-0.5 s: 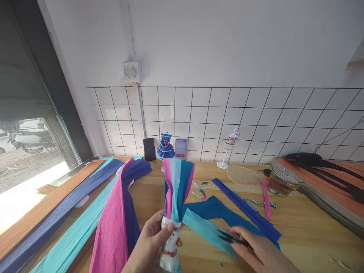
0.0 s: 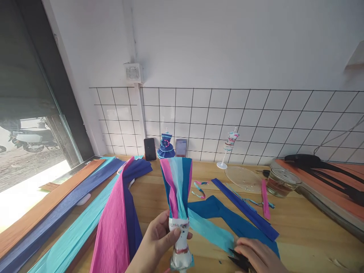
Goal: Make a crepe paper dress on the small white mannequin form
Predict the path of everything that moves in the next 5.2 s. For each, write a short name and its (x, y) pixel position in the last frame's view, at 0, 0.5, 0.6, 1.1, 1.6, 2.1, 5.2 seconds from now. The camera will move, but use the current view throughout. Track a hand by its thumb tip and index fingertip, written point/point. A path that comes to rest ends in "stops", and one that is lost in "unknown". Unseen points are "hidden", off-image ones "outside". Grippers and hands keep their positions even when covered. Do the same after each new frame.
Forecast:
small mannequin with striped crepe paper skirt: (179, 212) (163, 206) (161, 207) (195, 184) (195, 172) (192, 163) (195, 156)
black and yellow thread snips: (244, 252) outside outside outside outside outside (256, 267)
left hand: (181, 228)/(185, 219) (170, 220)/(174, 205) (171, 224)/(179, 209) outside/(205, 270) (178, 221)/(175, 217) (181, 222)/(180, 220) (175, 214)/(183, 247)

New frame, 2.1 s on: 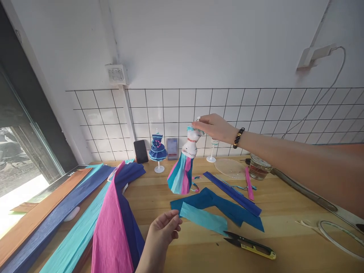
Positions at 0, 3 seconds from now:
left hand: (180, 215)/(179, 214) (174, 209)/(185, 238)
right hand: (194, 124)/(207, 130) (249, 249)/(248, 244)

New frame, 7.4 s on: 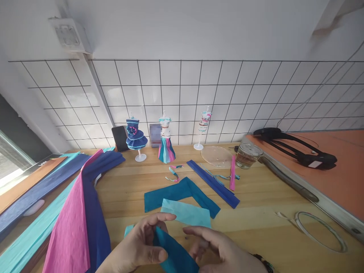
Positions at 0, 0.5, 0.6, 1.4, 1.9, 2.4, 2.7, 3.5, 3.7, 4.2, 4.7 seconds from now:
dark teal crepe paper rectangle: (175, 253) (186, 234) (186, 235) (180, 238) stops
thin blue crepe paper trimmings: (224, 177) (224, 177) (224, 177) (223, 171) (239, 165) (223, 170) (159, 229) (134, 210) (127, 218) (132, 218) (130, 219)
pink and teal crepe paper trimmings: (173, 174) (173, 174) (173, 174) (173, 174) (173, 174) (173, 174) (173, 174) (170, 171) (172, 169) (134, 210) (131, 233)
left hand: (164, 258)/(170, 218) (171, 221)/(168, 211) (171, 221)/(167, 211) (165, 219)/(167, 210) (168, 221)/(170, 214) (168, 222)/(170, 207) (164, 229)/(166, 211) (133, 198)/(138, 186) (131, 203)/(135, 198) (141, 197)/(147, 194) (141, 196)/(144, 189)
right hand: outside/(183, 229) (204, 225)/(197, 214) (204, 223)/(197, 216) (219, 169)/(218, 164) (250, 161)/(246, 158) (232, 167)/(226, 159) (159, 220)/(153, 216) (171, 169)/(171, 164) (170, 168)/(170, 165) (140, 210)/(130, 215) (178, 196)/(175, 186)

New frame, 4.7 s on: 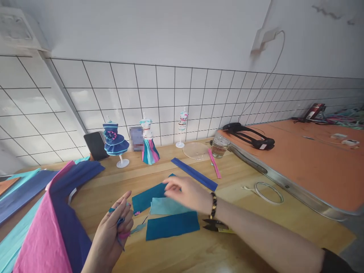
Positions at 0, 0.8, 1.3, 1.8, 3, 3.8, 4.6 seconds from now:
narrow pink crepe paper strip: (214, 164) (215, 164) (216, 165) (173, 206) (144, 215) (211, 168) (215, 172)
thin blue crepe paper trimmings: (121, 224) (117, 225) (118, 224) (137, 232) (127, 244) (127, 238) (138, 229)
pink and teal crepe paper trimmings: (123, 237) (120, 239) (122, 238) (136, 250) (130, 258) (135, 256) (149, 241)
left hand: (129, 199)/(132, 192) (126, 201)/(126, 202) (121, 198)/(125, 197) (147, 211)/(148, 205) (137, 211)/(142, 207) (133, 204)/(132, 228) (137, 211)/(142, 201)
right hand: (166, 191)/(163, 183) (210, 161)/(210, 158) (217, 157)/(216, 155) (171, 200)/(166, 177) (163, 209)/(164, 217) (216, 168)/(214, 165) (154, 253)/outside

